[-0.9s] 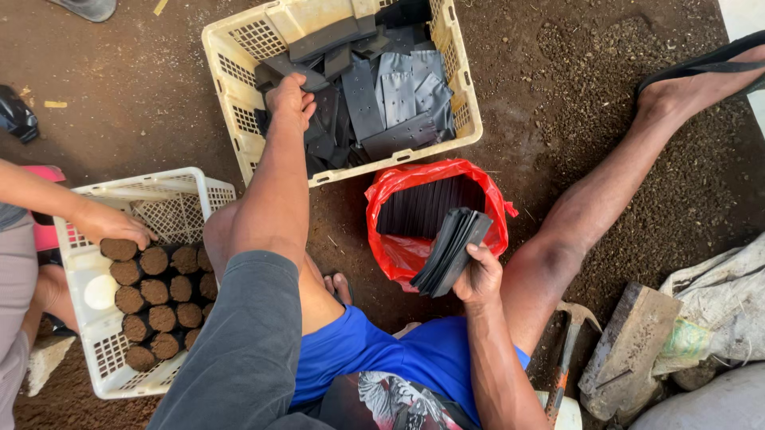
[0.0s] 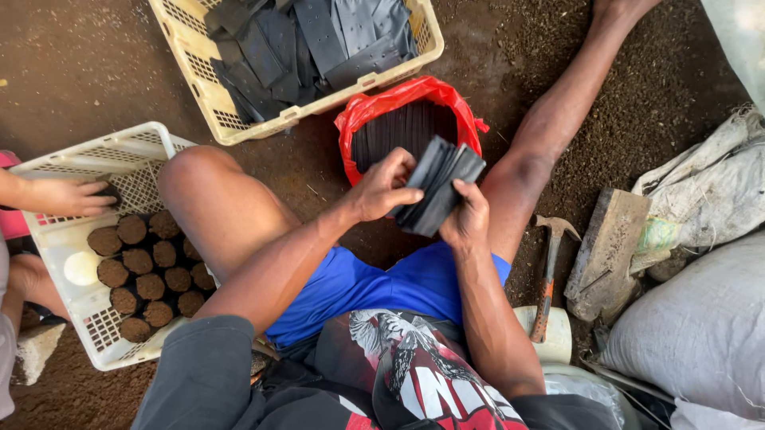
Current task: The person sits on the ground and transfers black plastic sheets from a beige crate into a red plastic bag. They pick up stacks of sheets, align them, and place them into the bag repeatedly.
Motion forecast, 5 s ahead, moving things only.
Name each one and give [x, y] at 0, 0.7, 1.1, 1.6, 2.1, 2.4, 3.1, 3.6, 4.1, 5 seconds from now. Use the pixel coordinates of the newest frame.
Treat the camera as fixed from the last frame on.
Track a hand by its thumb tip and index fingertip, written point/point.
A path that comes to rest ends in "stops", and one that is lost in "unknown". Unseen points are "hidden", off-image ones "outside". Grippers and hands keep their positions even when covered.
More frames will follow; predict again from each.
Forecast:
stack of black plastic sheets: [438, 186] [433, 201] [522, 168] [474, 172] [482, 153] [484, 149] [486, 149] [481, 153] [479, 157] [483, 161]
red plastic bag: [406, 137] [406, 137] [405, 140] [405, 131] [402, 136] [397, 138] [400, 143] [406, 140] [420, 142] [425, 152]
left hand: [415, 185]/[410, 170] [442, 180]/[437, 171] [434, 203]/[436, 184] [441, 177]/[442, 171] [434, 158]/[457, 151] [435, 161]/[435, 150] [438, 142]/[439, 130] [439, 170]/[438, 162] [458, 194]/[464, 164] [473, 200]/[485, 184]
right hand: [459, 179]/[442, 162] [435, 204]/[430, 188] [520, 175]/[503, 160] [479, 181]/[461, 157] [482, 163]/[472, 143] [485, 158]/[482, 137] [487, 155]/[490, 137] [477, 156]/[488, 142] [469, 158]/[484, 143] [464, 152]/[474, 142]

